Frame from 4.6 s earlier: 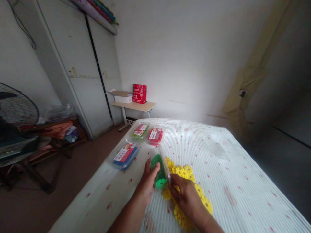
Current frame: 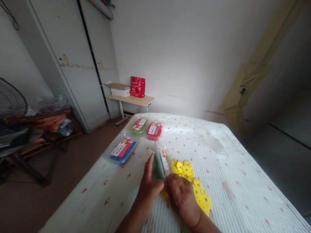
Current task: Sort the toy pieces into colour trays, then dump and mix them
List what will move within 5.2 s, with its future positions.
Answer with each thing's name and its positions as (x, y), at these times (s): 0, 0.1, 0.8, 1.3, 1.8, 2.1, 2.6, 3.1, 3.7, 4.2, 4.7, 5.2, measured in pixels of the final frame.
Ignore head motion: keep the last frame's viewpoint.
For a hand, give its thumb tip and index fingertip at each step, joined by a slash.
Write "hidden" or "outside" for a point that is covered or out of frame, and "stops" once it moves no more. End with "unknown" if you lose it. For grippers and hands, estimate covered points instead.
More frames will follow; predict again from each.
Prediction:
bunch of green toy pieces: (158, 168) (159, 168) (164, 167) (166, 166) (163, 164) (161, 165) (158, 165) (157, 164) (157, 163) (159, 164) (159, 165) (163, 170)
right hand: (169, 185)/(164, 183) (168, 185)/(164, 183) (167, 185)/(163, 186) (166, 182)/(164, 186) (167, 181)/(169, 187) (171, 179)/(171, 184) (168, 174)/(167, 179) (165, 173)/(162, 176) (165, 171)/(163, 175) (178, 171)/(171, 161) (170, 173)/(168, 165) (175, 161)/(173, 153)

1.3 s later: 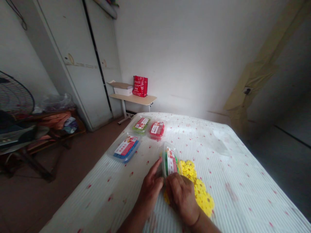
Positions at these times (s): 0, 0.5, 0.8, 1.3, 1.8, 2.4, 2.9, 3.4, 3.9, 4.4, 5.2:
clear plastic tray (for green pieces): (169, 164) (167, 162) (165, 163) (164, 160) (162, 159) (163, 158) (163, 162) (162, 161) (167, 166) (167, 169) (164, 164)
clear labelled lid (for green pieces): (171, 161) (170, 159) (170, 159) (166, 156) (164, 155) (165, 154) (164, 157) (163, 155) (169, 159) (173, 157) (197, 133)
bunch of green toy pieces: (170, 165) (167, 163) (164, 164) (162, 164) (161, 162) (160, 162) (163, 163) (162, 164) (166, 169) (167, 171) (165, 164)
left hand: (162, 178)/(161, 159) (163, 174)/(159, 157) (168, 173)/(160, 156) (168, 171)/(157, 156) (163, 173)/(155, 156) (159, 171)/(153, 156) (157, 168)/(152, 156) (156, 168)/(154, 156) (157, 172)/(157, 158) (157, 174)/(157, 160) (156, 168)/(153, 157)
right hand: (169, 181)/(166, 185) (170, 180)/(172, 186) (174, 178)/(173, 183) (171, 173)/(170, 178) (167, 172)/(165, 174) (168, 170)/(166, 174) (180, 170)/(174, 161) (173, 172)/(171, 165) (178, 160)/(176, 153) (179, 154)/(178, 154) (195, 150)/(196, 155)

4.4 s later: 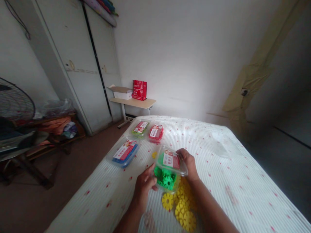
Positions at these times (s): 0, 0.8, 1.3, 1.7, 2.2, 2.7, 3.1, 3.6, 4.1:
clear plastic tray (for green pieces): (166, 173) (162, 168) (173, 172) (179, 170) (175, 164) (151, 148) (161, 151) (169, 147) (176, 155)
clear labelled lid (for green pieces): (172, 161) (195, 136) (199, 144) (196, 146) (195, 146) (196, 146) (196, 146) (190, 150) (176, 168)
bunch of green toy pieces: (166, 175) (163, 168) (174, 172) (179, 178) (174, 183) stops
left hand: (156, 178)/(156, 164) (155, 173)/(152, 161) (169, 185)/(172, 168) (169, 186)/(178, 172) (169, 183)/(173, 169) (144, 160)/(135, 150) (152, 165)/(146, 156) (157, 166)/(153, 155) (163, 166)/(157, 156)
right hand: (178, 158)/(177, 157) (194, 153)/(195, 158) (201, 162)/(202, 167) (199, 163)/(201, 168) (199, 163)/(200, 168) (199, 163)/(199, 168) (198, 163)/(199, 166) (201, 163)/(199, 159) (192, 180)/(188, 175)

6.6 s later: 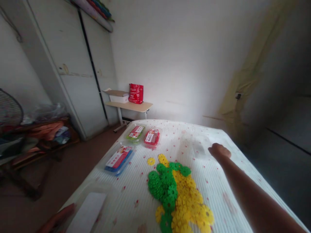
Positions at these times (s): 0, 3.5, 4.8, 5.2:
clear plastic tray (for green pieces): (202, 148) (205, 146) (209, 145) (209, 145)
clear plastic tray (for blue pieces): (118, 161) (118, 161) (175, 180) (185, 181)
clear labelled lid (for blue pieces): (117, 157) (117, 157) (175, 175) (188, 177)
bunch of blue toy pieces: (119, 162) (119, 162) (175, 185) (183, 181)
right hand: (211, 149)/(213, 150) (214, 154)/(212, 156) (184, 166)/(179, 158) (196, 161)/(184, 161)

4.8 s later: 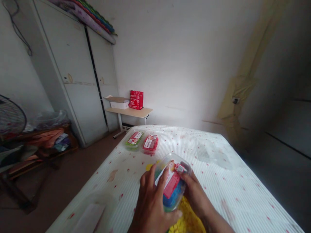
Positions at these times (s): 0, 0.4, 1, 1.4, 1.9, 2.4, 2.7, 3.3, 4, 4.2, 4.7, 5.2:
clear plastic tray (for blue pieces): (171, 186) (182, 187) (163, 182) (163, 182) (162, 181) (163, 182) (163, 181) (166, 182) (164, 184) (167, 181) (176, 173) (173, 180)
clear labelled lid (for blue pieces): (171, 181) (184, 183) (170, 178) (168, 177) (168, 177) (169, 176) (171, 173) (176, 174) (193, 169) (192, 169) (199, 166) (191, 165)
bunch of blue toy pieces: (172, 191) (180, 187) (160, 182) (162, 182) (162, 183) (163, 183) (163, 182) (167, 183) (164, 186) (167, 183) (181, 191) (181, 191)
left hand: (170, 210)/(169, 171) (161, 177)/(171, 174) (163, 183)/(157, 168) (168, 181)/(156, 168) (168, 180)/(157, 170) (165, 180)/(155, 169) (164, 180)/(155, 168) (164, 180)/(156, 169) (162, 178)/(157, 168) (170, 176)/(160, 164) (179, 181)/(169, 157) (158, 174)/(163, 170)
right hand: (180, 172)/(176, 164) (193, 166)/(182, 166) (181, 203)/(185, 200) (180, 203)/(180, 209) (184, 193)/(182, 196) (183, 192)/(181, 189) (180, 190)/(178, 190) (184, 190)/(178, 180) (199, 180)/(194, 175) (197, 180)/(194, 174) (202, 177)/(199, 174) (189, 182)/(182, 185)

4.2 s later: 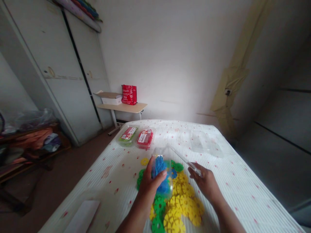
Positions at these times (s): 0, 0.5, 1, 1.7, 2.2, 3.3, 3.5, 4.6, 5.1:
clear plastic tray (for blue pieces): (161, 173) (169, 165) (167, 172) (167, 176) (147, 163) (189, 145) (191, 142) (193, 141) (183, 139)
clear labelled lid (for blue pieces): (185, 160) (191, 157) (184, 156) (184, 162) (171, 171) (160, 167) (160, 166) (162, 167) (151, 160)
bunch of blue toy pieces: (161, 175) (173, 181) stops
left hand: (163, 168)/(154, 157) (172, 172)/(162, 150) (152, 167)/(157, 163) (158, 174)/(150, 163) (137, 165)/(134, 156) (161, 178)/(163, 168) (164, 187)/(165, 171) (160, 180)/(165, 176) (143, 178)/(147, 175)
right hand: (190, 170)/(188, 165) (195, 166)/(192, 164) (182, 172)/(176, 175) (181, 175)/(179, 168) (186, 178)/(178, 169) (182, 147)/(183, 147) (186, 147)/(186, 147) (188, 147)/(188, 148) (192, 155)/(190, 148)

